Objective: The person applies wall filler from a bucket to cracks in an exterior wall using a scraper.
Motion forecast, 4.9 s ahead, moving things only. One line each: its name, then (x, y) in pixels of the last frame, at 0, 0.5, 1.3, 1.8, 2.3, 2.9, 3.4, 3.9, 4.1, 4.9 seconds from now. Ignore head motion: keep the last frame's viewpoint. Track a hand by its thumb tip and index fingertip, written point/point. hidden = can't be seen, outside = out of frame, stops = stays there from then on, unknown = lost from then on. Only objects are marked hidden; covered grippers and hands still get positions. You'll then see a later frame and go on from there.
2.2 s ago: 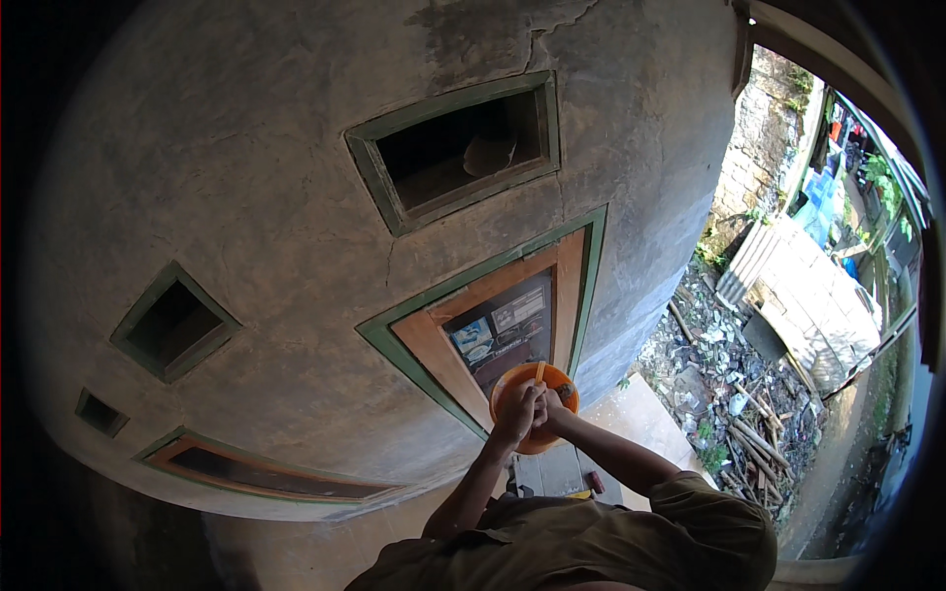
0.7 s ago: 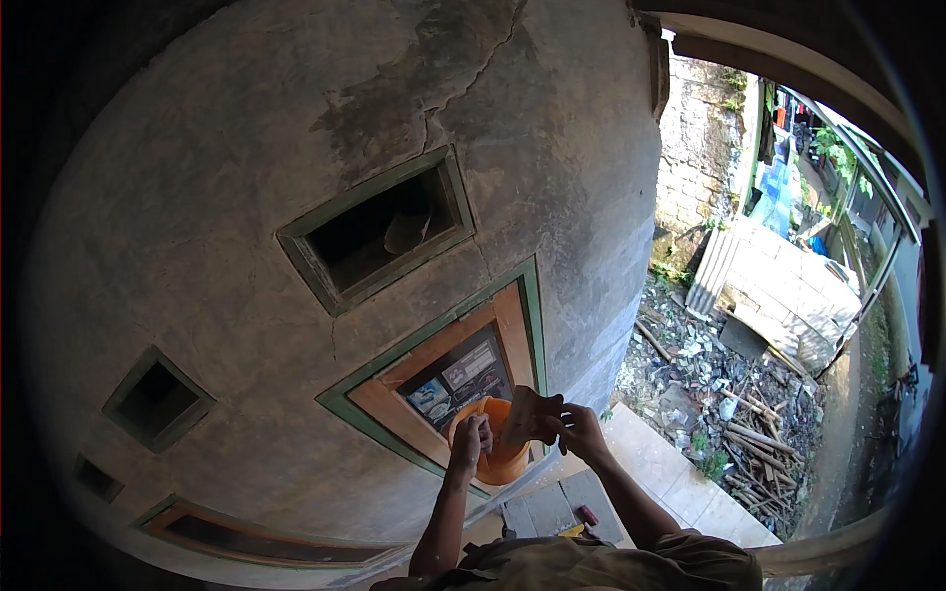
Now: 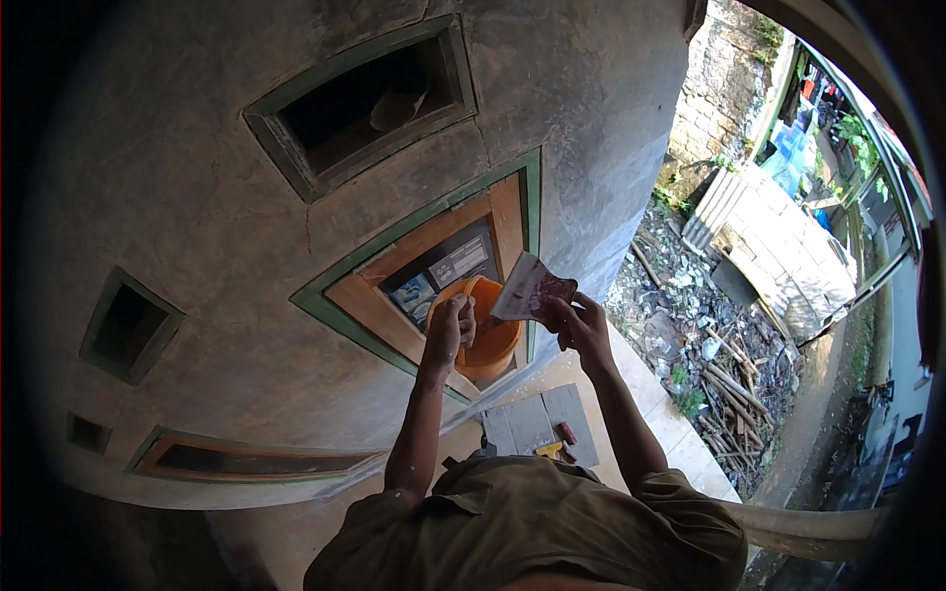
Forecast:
orange plastic bucket: (476, 328) (480, 327) (467, 326) (452, 322) (452, 328) (473, 334) (449, 339) (444, 360) (446, 364) (460, 365)
dark red wide scraper: (531, 294) (537, 282) outside outside outside outside outside outside outside outside
left hand: (462, 294)/(474, 307) (460, 288)/(474, 302) (443, 289)/(459, 300) (426, 288)/(441, 301) (428, 298)/(441, 311) (448, 302)/(462, 314) (440, 314)/(450, 328) (433, 334)/(445, 347) (433, 341)/(445, 353) (426, 339)/(440, 352)

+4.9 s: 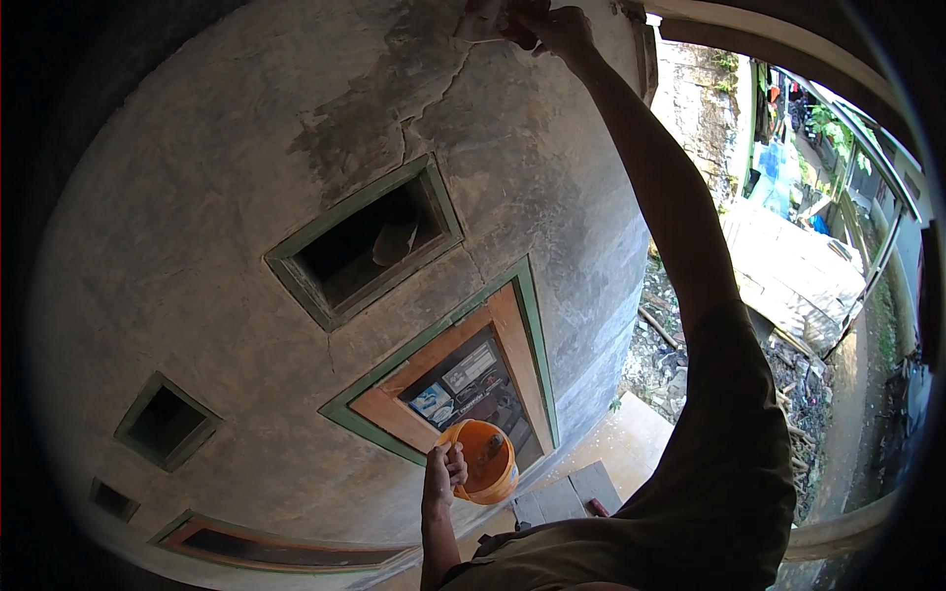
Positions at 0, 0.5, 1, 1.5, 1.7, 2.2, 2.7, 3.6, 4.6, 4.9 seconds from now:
orange plastic bucket: (479, 461) (469, 462) (462, 470) (461, 472) (461, 471) (461, 469) (454, 464) (466, 467) (458, 477) (456, 479)
dark red wide scraper: (495, 19) (539, 29) (454, 29) (514, 38) (568, 31) (542, 30) (418, 35) (404, 70) (442, 108) (515, 128)
left hand: (446, 441)/(459, 451) (441, 439)/(455, 449) (435, 448)/(449, 457) (429, 455)/(441, 463) unknown
right hand: (519, 17)/(534, 32) outside/(557, 10) outside (545, 31)/(544, 46) (588, 22)/(581, 41) (560, 1)/(553, 24) outside/(444, 12) (399, 100)/(404, 95) (458, 112)/(466, 126) (531, 129)/(532, 146)

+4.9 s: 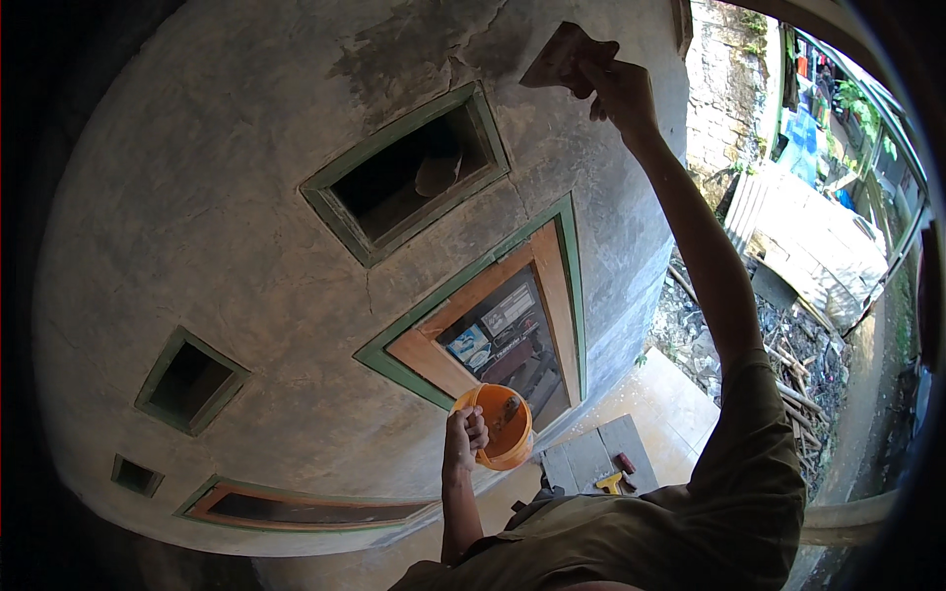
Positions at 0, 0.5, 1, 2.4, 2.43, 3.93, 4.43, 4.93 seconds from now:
orange plastic bucket: (495, 426) (500, 420) (485, 415) (495, 451) (495, 451) (502, 417) stops
dark red wide scraper: (565, 61) (531, 57) (426, 14) (429, 44) (428, 45) (524, 27) (495, 16) (503, 82)
left hand: (467, 405)/(477, 414) (466, 397)/(477, 407) (455, 395)/(464, 404) (463, 432)/(475, 439) (464, 433)/(476, 440) (483, 396)/(490, 407) stops
right hand: (583, 62)/(581, 79) (534, 39)/(527, 65) (459, 18)/(440, 19) (486, 30)/(433, 24) (487, 30)/(436, 26) (546, 34)/(553, 56) (546, 31)/(523, 7) (553, 100)/(535, 78)

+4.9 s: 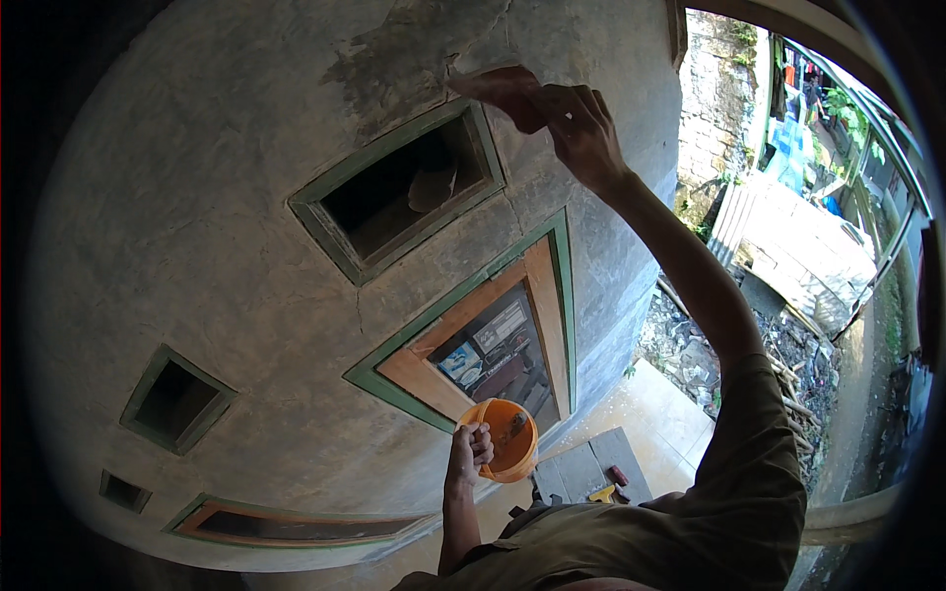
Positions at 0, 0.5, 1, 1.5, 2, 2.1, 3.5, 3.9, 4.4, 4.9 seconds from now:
orange plastic bucket: (500, 439) (491, 441) (490, 439) (502, 455) (505, 447) (501, 443) (511, 415) (508, 407) (522, 414) (498, 423)
dark red wide scraper: (503, 93) (501, 41) (362, 56) (554, 64) (544, 59) (471, 60) outside outside outside outside
left hand: (474, 421)/(483, 431) (463, 423)/(472, 433) (462, 422)/(471, 431) (471, 437)/(480, 447) (472, 431)/(481, 441) (467, 427)/(477, 437) (477, 396)/(489, 405) (486, 384)/(495, 394) (489, 393)/(498, 404) (474, 403)/(482, 412)
right hand: (552, 113)/(536, 90) (492, 66)/(500, 69) (382, 97)/(400, 93) (571, 67)/(574, 84) (539, 58)/(542, 77) (479, 69)/(491, 91) outside outside outside outside

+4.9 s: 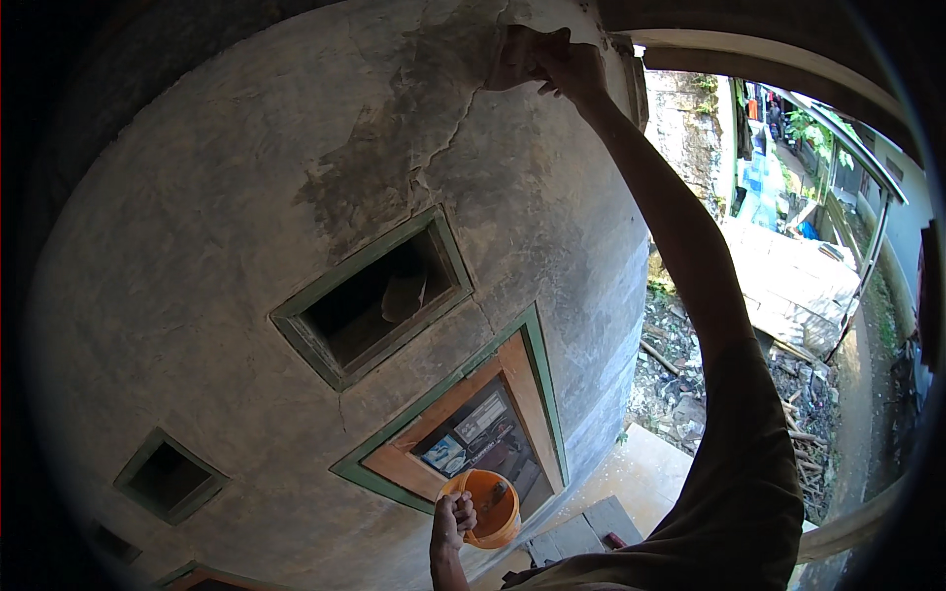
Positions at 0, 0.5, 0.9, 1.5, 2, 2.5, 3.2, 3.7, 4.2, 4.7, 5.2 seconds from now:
dark red wide scraper: (525, 56) (520, 26) outside (566, 83) (476, 33) (577, 99) (466, 36) (556, 115) (499, 79) (418, 58) (575, 160)
left hand: (458, 491)/(467, 499) (457, 485)/(466, 493) (458, 476)/(467, 484) (462, 485)/(470, 494) (459, 481)/(468, 491) (466, 488)/(474, 499) (440, 500)/(451, 509) (448, 506)/(458, 515) (445, 503)/(454, 512) (443, 500)/(453, 510) (460, 502)/(468, 512)
right hand: (536, 47)/(542, 62) outside/(515, 15) outside (576, 60)/(568, 76) (503, 9)/(503, 32) (583, 85)/(578, 105) outside/(474, 6) (568, 107)/(562, 122) (502, 66)/(500, 87) (454, 26)/(455, 50) (578, 152)/(575, 173)

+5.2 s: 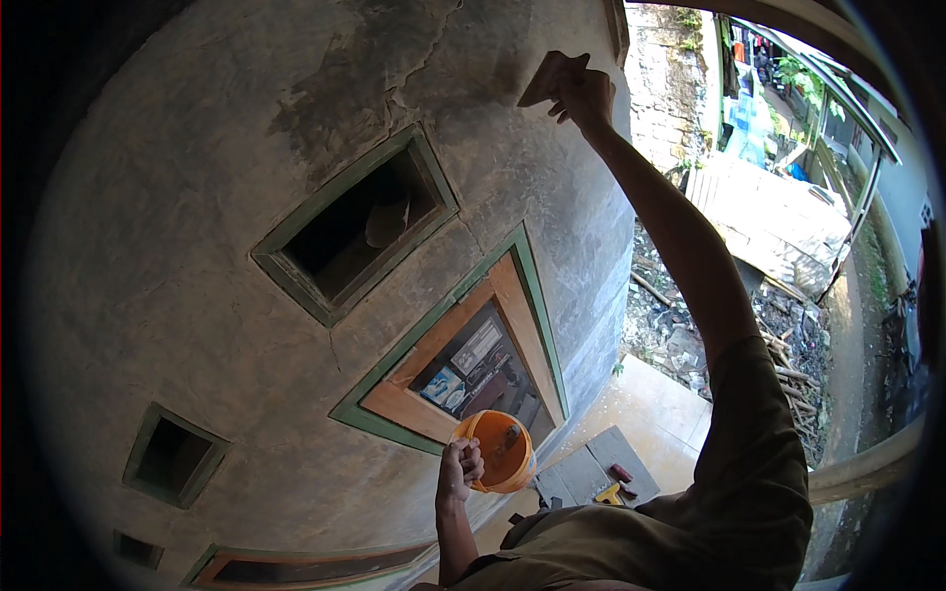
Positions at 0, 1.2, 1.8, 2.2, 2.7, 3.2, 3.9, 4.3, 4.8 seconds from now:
orange plastic bucket: (497, 451) hidden (465, 465) (475, 458) (472, 467) (468, 458) (468, 443) (480, 426) (508, 424)
dark red wide scraper: (553, 78) (548, 100) (515, 83) (438, 33) (558, 111) (406, 22) (480, 13) (395, 46) (557, 301)
right hand: (556, 70)/(553, 91) (566, 99)/(562, 102) (534, 87)/(526, 92) (483, 24)/(471, 30) (573, 115)/(566, 121) (439, 21)/(429, 26) (498, 17)/(494, 22) (421, 36)/(419, 40) (588, 304)/(577, 315)

